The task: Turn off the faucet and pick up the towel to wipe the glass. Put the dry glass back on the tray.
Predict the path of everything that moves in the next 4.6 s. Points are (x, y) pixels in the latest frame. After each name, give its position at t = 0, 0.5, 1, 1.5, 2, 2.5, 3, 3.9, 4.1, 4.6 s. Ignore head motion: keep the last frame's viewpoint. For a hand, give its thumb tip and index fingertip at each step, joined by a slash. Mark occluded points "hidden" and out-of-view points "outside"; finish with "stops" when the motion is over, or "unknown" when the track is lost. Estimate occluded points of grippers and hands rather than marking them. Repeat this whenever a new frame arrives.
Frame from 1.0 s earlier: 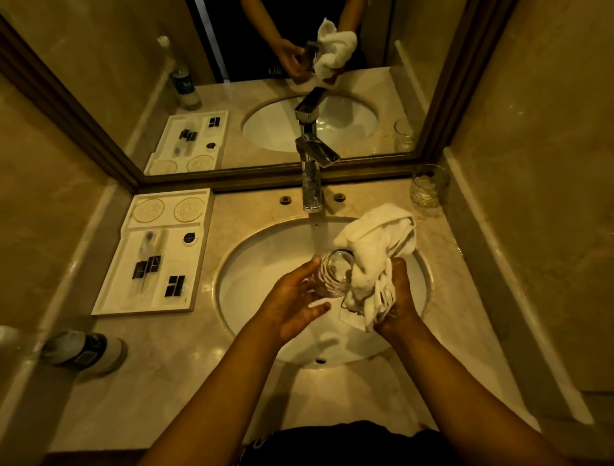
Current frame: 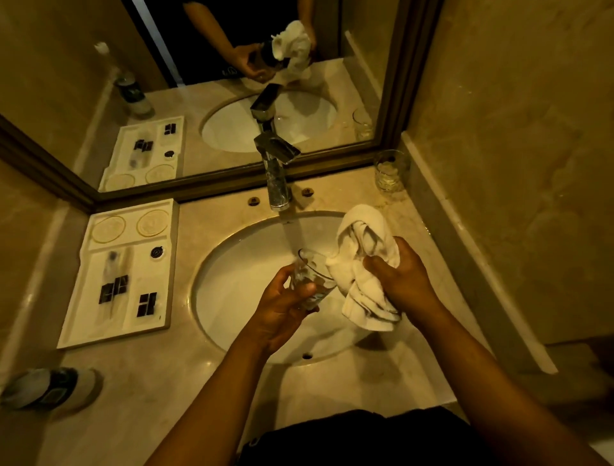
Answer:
white towel: (365, 266) (430, 326) (441, 336) (454, 352) (428, 342) stops
clear drinking glass: (311, 277) (343, 290) (367, 280) (367, 269) (341, 247) (337, 200) (344, 179) (333, 210) (321, 223) (293, 247)
clear drinking glass: (390, 171) (390, 171) (390, 171) (390, 171) (390, 171) (390, 171) (392, 166) (387, 184) (385, 200) (363, 242)
left hand: (322, 292)/(314, 268) (356, 303)/(344, 270) (383, 302)/(366, 264) (379, 289)/(362, 250) (356, 273)/(334, 230) (357, 212)/(323, 183) (364, 191)/(329, 167) (353, 226)/(317, 195) (341, 241)/(304, 206) (321, 269)/(277, 229)
right hand: (367, 257)/(372, 238) (423, 321)/(441, 300) (413, 340)/(443, 298) (402, 333)/(412, 302) (391, 270)/(415, 249) (377, 192)/(404, 183) (373, 173)/(407, 172) (367, 196)/(406, 184) (364, 214)/(403, 198) (343, 263)/(379, 223)

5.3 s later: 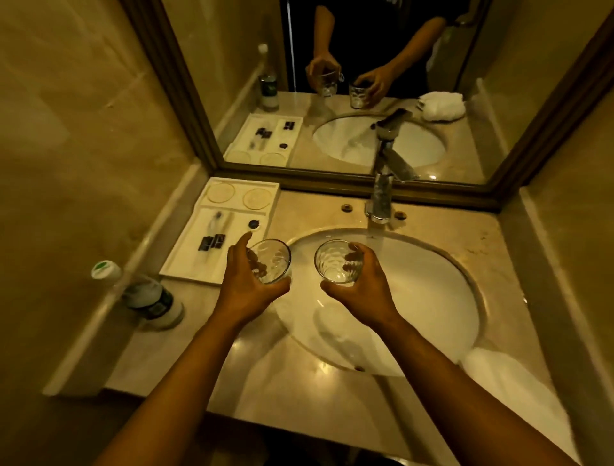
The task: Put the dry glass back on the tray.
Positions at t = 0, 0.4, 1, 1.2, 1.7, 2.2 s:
clear drinking glass: (269, 262) (230, 209) (213, 169) (215, 170) (216, 177) (220, 179)
clear drinking glass: (338, 262) (280, 229) (266, 190) (261, 186) (250, 178) (249, 180)
left hand: (290, 280)/(253, 232) (237, 228)/(221, 186) (215, 188)/(210, 152) (216, 188)/(212, 156) (215, 191)/(213, 162) (218, 195)/(217, 163)
right hand: (319, 283)/(350, 242) (264, 247)/(295, 209) (258, 211)/(276, 176) (251, 202)/(271, 175) (241, 193)/(262, 167) (241, 196)/(262, 168)

